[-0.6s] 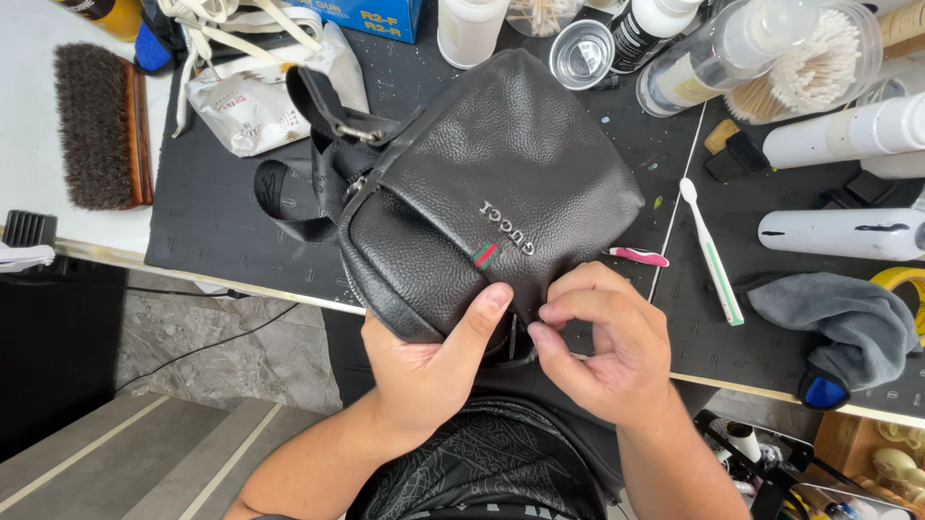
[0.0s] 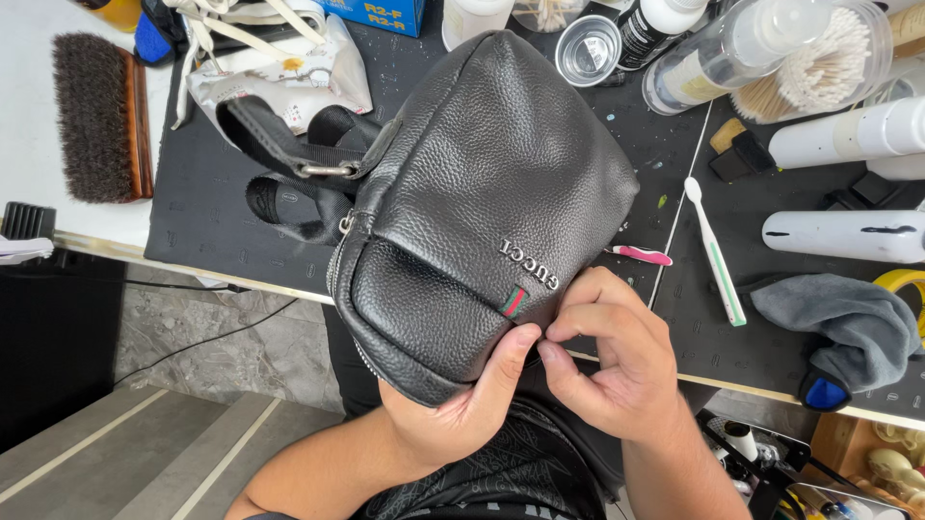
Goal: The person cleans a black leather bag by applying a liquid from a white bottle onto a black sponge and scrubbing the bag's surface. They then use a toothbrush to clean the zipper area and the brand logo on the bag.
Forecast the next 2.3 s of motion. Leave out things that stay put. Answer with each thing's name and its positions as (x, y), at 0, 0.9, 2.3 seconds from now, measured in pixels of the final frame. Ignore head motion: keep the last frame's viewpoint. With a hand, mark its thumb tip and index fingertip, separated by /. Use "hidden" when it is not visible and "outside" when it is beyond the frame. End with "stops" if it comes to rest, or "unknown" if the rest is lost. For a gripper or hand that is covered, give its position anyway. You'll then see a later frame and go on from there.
black leather bag: (481, 217) (485, 221) (498, 237)
left hand: (521, 331)/(520, 319) (526, 334)/(527, 319) (483, 332)/(472, 297)
right hand: (543, 343)/(555, 326) (561, 335)/(556, 325) (543, 371)/(559, 345)

